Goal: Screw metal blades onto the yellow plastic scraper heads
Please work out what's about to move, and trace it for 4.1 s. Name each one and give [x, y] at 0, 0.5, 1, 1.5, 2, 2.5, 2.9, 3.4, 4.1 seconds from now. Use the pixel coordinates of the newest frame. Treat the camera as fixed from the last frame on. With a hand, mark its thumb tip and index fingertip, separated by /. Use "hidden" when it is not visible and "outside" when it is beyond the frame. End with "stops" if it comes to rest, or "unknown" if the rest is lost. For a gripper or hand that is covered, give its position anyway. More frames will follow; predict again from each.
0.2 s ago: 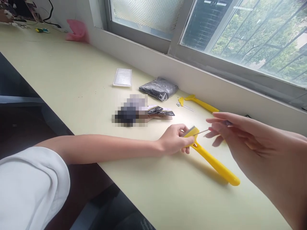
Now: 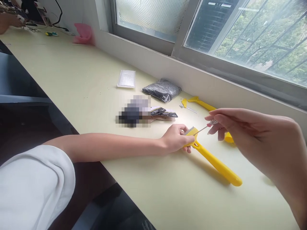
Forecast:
yellow plastic scraper with metal blade: [207, 155] [209, 155] [210, 154] [211, 155] [212, 157] [215, 153] [217, 144] [224, 140] [228, 136]
small precision screwdriver: [209, 125] [214, 121] [215, 123] [220, 123] [220, 127] [230, 134] [226, 167] [215, 169] [220, 171]
left hand: [198, 140]/[190, 137] [201, 138]/[192, 137] [201, 139]/[195, 138] [202, 139]/[194, 137] [202, 141]/[194, 139] [205, 140]/[197, 138] [208, 143]/[195, 140] [208, 143]/[195, 141] [205, 143]/[194, 148]
right hand: [218, 117]/[213, 116] [208, 118]/[207, 110] [212, 124]/[211, 122] [219, 116]/[210, 114] [224, 115]/[221, 122] [224, 121]/[248, 139] [222, 177]/[231, 190] [221, 167]/[216, 189] [218, 173]/[210, 178]

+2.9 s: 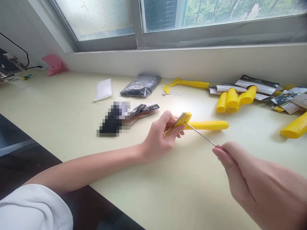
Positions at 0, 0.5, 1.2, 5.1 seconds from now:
yellow plastic scraper with metal blade: [196, 125] [199, 118] [200, 112] [289, 167]
small precision screwdriver: [216, 146] [200, 154] [208, 153] [251, 132]
left hand: [186, 127]/[174, 129] [184, 128]/[170, 131] [179, 130]/[173, 139] [246, 130]/[233, 141]
right hand: [213, 160]/[228, 171] [203, 151]/[208, 176] [205, 158]/[203, 164] [252, 145]/[245, 164]

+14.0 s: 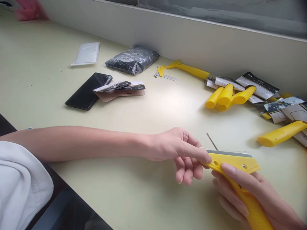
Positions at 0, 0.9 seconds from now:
yellow plastic scraper with metal blade: [242, 188] [252, 203]
small precision screwdriver: [215, 146] [213, 155]
left hand: [225, 166]/[206, 168] [222, 174]/[205, 176]
right hand: [217, 161]/[213, 176] [215, 170]/[213, 191]

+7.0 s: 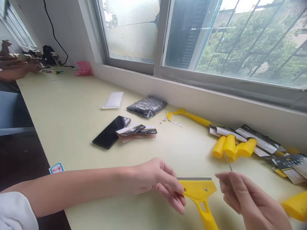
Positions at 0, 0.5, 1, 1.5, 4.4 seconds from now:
yellow plastic scraper with metal blade: [205, 211] [189, 185] [191, 183] [194, 193] [204, 189]
small precision screwdriver: hidden [165, 120] [163, 123] [195, 174] [214, 187]
left hand: [184, 192]/[184, 198] [178, 180]/[175, 181] [180, 178]/[176, 181] [184, 179]/[183, 185] [189, 194]/[189, 190]

